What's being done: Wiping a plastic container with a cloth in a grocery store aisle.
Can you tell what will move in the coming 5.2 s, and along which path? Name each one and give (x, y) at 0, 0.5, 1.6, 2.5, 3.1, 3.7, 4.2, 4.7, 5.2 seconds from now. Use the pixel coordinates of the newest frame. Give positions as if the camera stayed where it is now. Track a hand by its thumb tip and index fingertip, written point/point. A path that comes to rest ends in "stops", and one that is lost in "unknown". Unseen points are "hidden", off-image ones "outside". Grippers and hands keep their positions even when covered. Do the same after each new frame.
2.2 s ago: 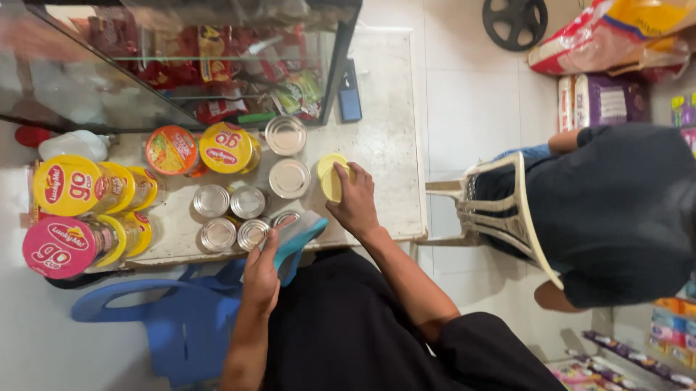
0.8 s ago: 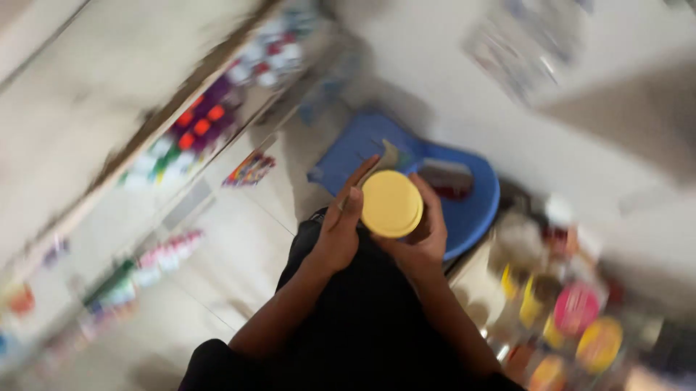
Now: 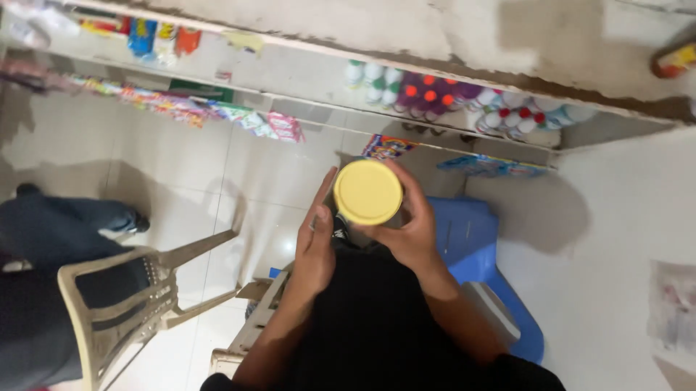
small yellow lidded container: (368, 192) (417, 199) (405, 232) (378, 246) (383, 255) (378, 251) (388, 248) (376, 260) (372, 264)
teal and grey cloth: (329, 204) (384, 198) (379, 221) (340, 241) (357, 245) (362, 231) (362, 239) (366, 238) (366, 232)
left hand: (320, 210)/(334, 175) (371, 207)/(387, 175) (378, 236)/(391, 198) (342, 251)/(353, 217) (374, 272)/(353, 213) (346, 267)/(365, 231) (362, 263)/(369, 227) (364, 264)/(369, 223) (345, 255)/(362, 225)
right hand: (350, 237)/(388, 168) (389, 234)/(446, 178) (385, 260)/(429, 209) (355, 280)/(399, 224) (355, 283)/(403, 230) (350, 278)/(399, 227) (360, 278)/(410, 230) (359, 294)/(400, 234) (353, 297)/(392, 236)

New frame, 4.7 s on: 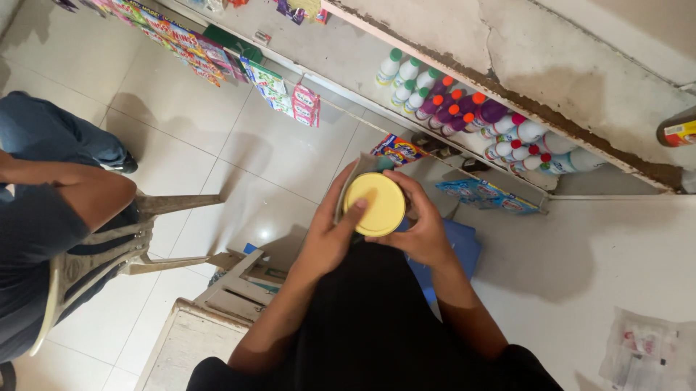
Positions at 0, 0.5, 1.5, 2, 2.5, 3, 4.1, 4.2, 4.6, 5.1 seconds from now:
teal and grey cloth: (357, 178) (355, 171) (369, 171) (372, 166) (374, 166) (375, 165) (380, 167) (379, 167) (377, 166) (375, 176)
left hand: (361, 202)/(356, 164) (339, 197)/(350, 169) (365, 197)/(373, 168) (363, 196)/(371, 167) (367, 196)/(373, 166) (367, 193)/(375, 166) (357, 188)/(376, 169) (356, 187)/(376, 169) (355, 189)/(374, 168) (364, 197)/(372, 166)
right hand: (367, 242)/(391, 171) (362, 245)/(383, 174) (370, 239)/(393, 175) (369, 238)/(392, 176) (371, 234)/(392, 173) (371, 233)/(391, 172) (373, 236)/(395, 174) (372, 236)/(394, 175) (373, 233)/(401, 176) (360, 245)/(392, 188)

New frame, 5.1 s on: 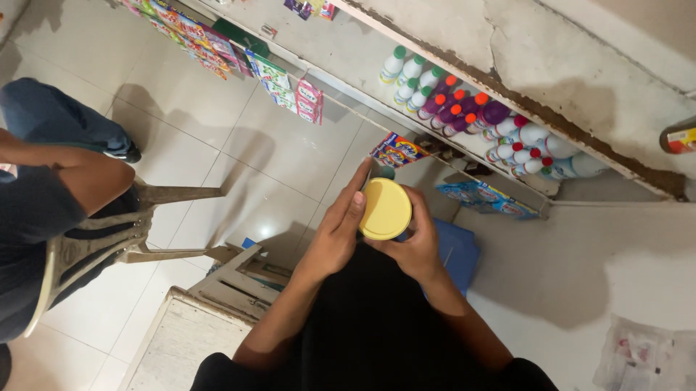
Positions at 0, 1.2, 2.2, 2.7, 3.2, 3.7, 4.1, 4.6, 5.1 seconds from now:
small yellow lidded container: (385, 209) (405, 206) (436, 149) (400, 185) (385, 194) (386, 195) (385, 193) (383, 206) (399, 193)
teal and grey cloth: (376, 174) (383, 180) (423, 118) (373, 155) (363, 164) (365, 162) (361, 164) (367, 166) (369, 171)
left hand: (365, 194)/(373, 164) (371, 205)/(382, 177) (417, 146)/(416, 117) (368, 189)/(372, 152) (357, 194)/(359, 161) (358, 192)/(362, 159) (356, 193)/(360, 160) (356, 195)/(364, 164) (363, 199)/(373, 168)
right hand: (360, 243)/(394, 187) (386, 239)/(414, 185) (417, 186)/(444, 129) (377, 225)/(404, 167) (366, 232)/(392, 172) (366, 233)/(391, 170) (366, 229)/(391, 171) (366, 244)/(387, 180) (378, 229)/(406, 176)

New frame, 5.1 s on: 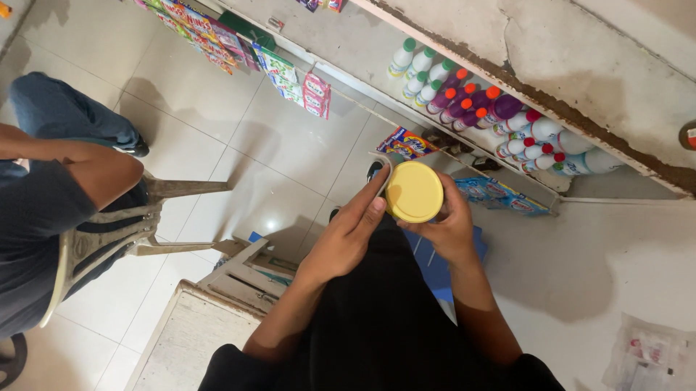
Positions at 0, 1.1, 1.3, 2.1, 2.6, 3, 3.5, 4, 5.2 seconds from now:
small yellow lidded container: (414, 192) (394, 203) (385, 215) (408, 199) (404, 199) (396, 199) (406, 198) (406, 200) (400, 196)
teal and grey cloth: (387, 171) (371, 169) (372, 175) (395, 177) (386, 180) (375, 176) (393, 183) (396, 181) (379, 178)
left hand: (382, 199)/(390, 167) (363, 192)/(376, 162) (370, 194)/(384, 166) (379, 205)/(398, 185) (387, 206)/(395, 188) (381, 185)/(385, 170) (386, 195)/(392, 189) (392, 204)/(401, 199) (390, 193)/(393, 175)
right hand: (393, 229)/(421, 175) (378, 243)/(400, 182) (372, 250)/(388, 191) (381, 223)/(408, 183) (381, 226)/(403, 188) (377, 229)/(399, 187) (381, 224)/(403, 186) (383, 219)/(403, 184) (377, 221)/(396, 185)

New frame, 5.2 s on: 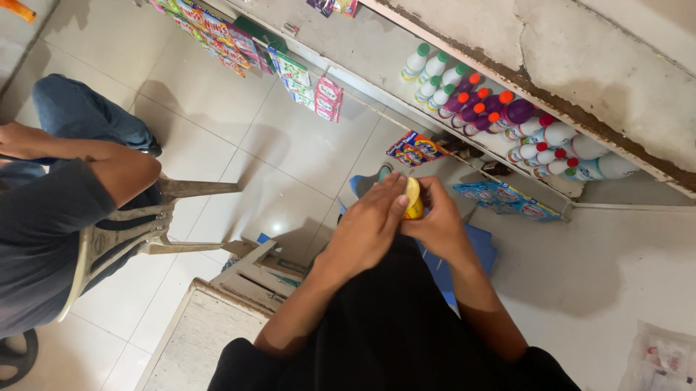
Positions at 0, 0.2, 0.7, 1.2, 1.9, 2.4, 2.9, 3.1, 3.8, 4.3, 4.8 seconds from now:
small yellow lidded container: (411, 199) (415, 199) (414, 204) (418, 203) (413, 205) (424, 205) (417, 208) (419, 205) (421, 203) (422, 205) (411, 203)
teal and grey cloth: (393, 180) (400, 180) (398, 186) (411, 186) (409, 184) (420, 189) (394, 188) (404, 186) (410, 181) (414, 183) (409, 174)
left hand: (404, 196)/(405, 178) (408, 202)/(411, 185) (409, 199)/(407, 183) (403, 194)/(416, 188) (394, 194)/(409, 183) (410, 211)/(421, 199) (420, 209)/(417, 186) (417, 213)/(421, 193) (426, 219)/(425, 180) (418, 208)/(420, 184) (403, 196)/(409, 177)
right hand: (388, 223)/(407, 188) (391, 219)/(410, 187) (386, 227)/(405, 192) (394, 225)/(416, 194) (392, 228)/(416, 194) (400, 220)/(422, 192) (391, 227)/(411, 194) (396, 223)/(414, 193) (397, 221)/(417, 190) (400, 216)/(418, 191) (389, 228)/(415, 195)

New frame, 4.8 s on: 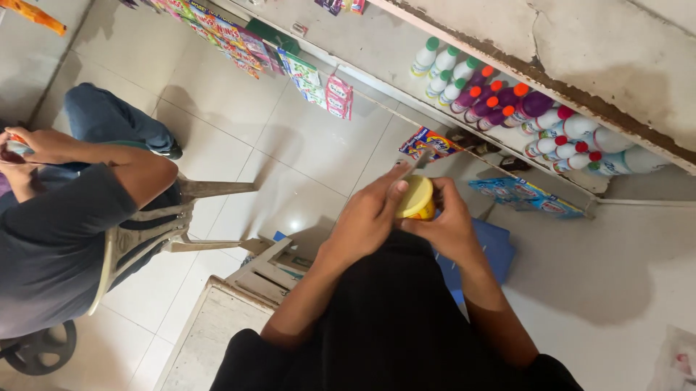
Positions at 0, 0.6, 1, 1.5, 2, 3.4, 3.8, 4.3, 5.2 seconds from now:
small yellow lidded container: (416, 198) (418, 193) (432, 200) (423, 203) (422, 197) (412, 199) (413, 195) (416, 195) (417, 201)
teal and grey cloth: (411, 168) (407, 173) (423, 178) (412, 176) (419, 177) (406, 173) (406, 172) (408, 173) (411, 176)
left hand: (405, 190)/(412, 171) (400, 192)/(405, 169) (424, 208)/(427, 187) (420, 201)/(420, 177) (411, 194)/(415, 173) (406, 202)/(416, 179) (407, 195)/(414, 167) (407, 197)/(411, 167) (414, 204)/(420, 180)
right hand: (395, 224)/(421, 189) (393, 217)/(422, 184) (406, 215)/(430, 189) (396, 218)/(420, 189) (398, 218)/(424, 186) (387, 213)/(412, 184) stops

